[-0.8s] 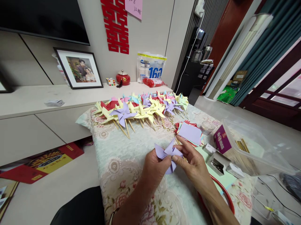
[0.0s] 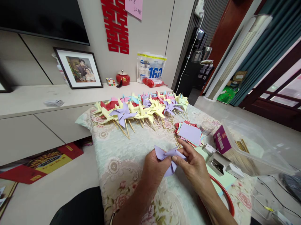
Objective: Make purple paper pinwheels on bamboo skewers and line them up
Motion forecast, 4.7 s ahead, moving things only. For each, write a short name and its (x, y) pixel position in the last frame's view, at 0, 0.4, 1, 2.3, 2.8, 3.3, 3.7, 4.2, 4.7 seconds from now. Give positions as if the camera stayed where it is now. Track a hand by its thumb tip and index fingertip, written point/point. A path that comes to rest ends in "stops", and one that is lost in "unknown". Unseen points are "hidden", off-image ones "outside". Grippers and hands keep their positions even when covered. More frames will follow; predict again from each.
purple paper pinwheel: (169, 157) (170, 158) (171, 159) (166, 155) (167, 156) (167, 157) (163, 151) (166, 151) (176, 160)
bamboo skewer: hidden hidden hidden hidden hidden (237, 136) (194, 135) (161, 148) (165, 146)
left hand: (173, 157)/(169, 158) (172, 158)/(166, 160) (174, 159)/(169, 161) (169, 153)/(166, 151) (169, 156)/(167, 154) (169, 155)/(167, 155) (166, 149)/(163, 148) (167, 149)/(163, 151) (173, 162)/(174, 161)

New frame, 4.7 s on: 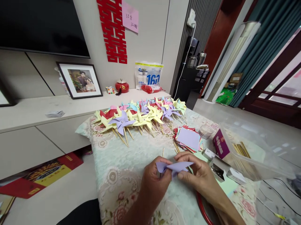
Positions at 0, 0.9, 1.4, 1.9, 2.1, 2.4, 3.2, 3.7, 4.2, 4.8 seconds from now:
purple paper pinwheel: (174, 167) (170, 199) (168, 200) (185, 196) (188, 194) (186, 195) (200, 195) (205, 194) stops
bamboo skewer: (163, 154) (163, 156) (167, 170) (167, 157) (172, 158) (171, 158) (182, 168) (185, 172) (181, 175) (181, 176)
left hand: (172, 169)/(172, 168) (156, 159)/(168, 170) (170, 155)/(167, 155) (170, 155)/(169, 160) (174, 159)/(174, 160) (173, 161)/(174, 161) (181, 173)/(187, 170) (187, 176)/(189, 178) (186, 176)/(189, 179) (184, 175)/(190, 180)
right hand: (177, 172)/(177, 166) (173, 201)/(175, 196) (170, 203)/(171, 201) (183, 197)/(186, 200) (185, 190)/(189, 196) (182, 191)/(187, 196) (195, 182)/(191, 185) (200, 179)/(194, 183) (197, 180)/(195, 186) (199, 178)/(195, 187)

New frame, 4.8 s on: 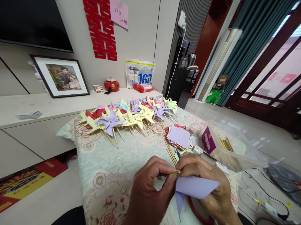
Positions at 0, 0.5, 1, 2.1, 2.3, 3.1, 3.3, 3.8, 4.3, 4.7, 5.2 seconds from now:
purple paper pinwheel: (191, 188) (191, 187) (191, 184) (191, 183) (187, 179) (167, 167) (168, 168) (160, 163) (159, 164) (156, 161) (169, 163)
left hand: (173, 173)/(178, 177) (173, 172)/(178, 179) (170, 174)/(177, 178) (171, 178)/(178, 179) (167, 181)/(176, 175) (173, 165)/(166, 174) (175, 167)/(167, 177) (164, 161)/(159, 163) (164, 163)/(160, 166) (159, 162)/(159, 163) (158, 168)/(165, 167)
right hand: (186, 174)/(182, 183) (185, 174)/(182, 182) (185, 175)/(179, 172) (186, 173)/(179, 178) (185, 170)/(177, 174) (170, 167)/(169, 167) (171, 170)/(166, 167) (175, 160)/(172, 148) (171, 161)/(164, 159) (177, 161)/(174, 155) (168, 165)/(169, 166)

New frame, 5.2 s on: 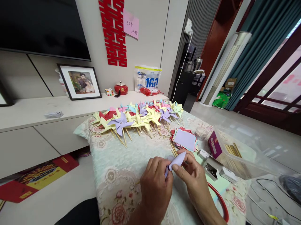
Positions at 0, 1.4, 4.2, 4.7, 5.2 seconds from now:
purple paper pinwheel: (175, 163) (157, 153) (169, 114) (169, 114) (171, 113)
bamboo skewer: hidden (158, 178) (173, 121) (172, 121) (175, 121)
left hand: (165, 168)/(171, 167) (156, 152)/(155, 152) unknown
right hand: (174, 165)/(175, 166) (172, 165)/(170, 170) (173, 123)/(174, 122) (173, 123)/(174, 122) (181, 120)/(180, 122)

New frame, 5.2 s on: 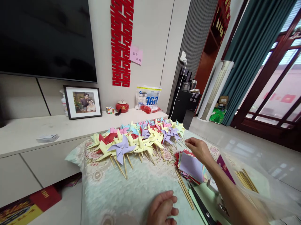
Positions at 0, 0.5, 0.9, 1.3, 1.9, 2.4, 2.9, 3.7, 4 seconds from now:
purple paper square: (191, 166) (189, 164) (189, 164) (189, 164) (189, 163) (189, 160) (193, 159) (165, 197) outside
left hand: (173, 195)/(171, 194) (176, 206)/(174, 199) (178, 206)/(176, 200) (179, 208)/(177, 201) (178, 207)/(177, 201) (178, 208)/(177, 201) (179, 209)/(177, 201) (158, 188)/(162, 188) (152, 207)/(152, 193)
right hand: (186, 143)/(185, 145) (197, 178)/(194, 169) (198, 181)/(193, 167) (201, 179)/(194, 167) (200, 178)/(195, 166) (201, 173)/(195, 165) (209, 171)/(202, 164) (186, 204)/(179, 209) outside

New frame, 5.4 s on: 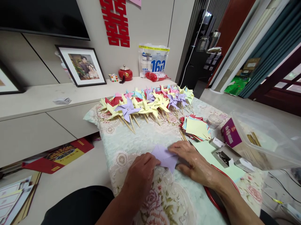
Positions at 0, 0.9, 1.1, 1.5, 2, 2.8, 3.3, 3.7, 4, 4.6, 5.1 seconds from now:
left hand: (150, 165)/(160, 165) (159, 164)/(159, 168) (157, 161)/(157, 163) (155, 161)/(155, 153) (154, 160)/(154, 153) (153, 161)/(154, 161) (157, 170)/(165, 163) (161, 176)/(164, 166) (161, 179)/(163, 169) (158, 178)/(162, 169) (150, 165)/(155, 147)
right hand: (179, 164)/(168, 151) (175, 159)/(168, 151) (174, 159)/(167, 151) (175, 157)/(166, 145) (174, 159)/(164, 152) (175, 160)/(164, 158) (176, 164)/(163, 162) (176, 170)/(161, 167) (180, 172)/(166, 168) (173, 161)/(169, 148) (173, 165)/(170, 160)

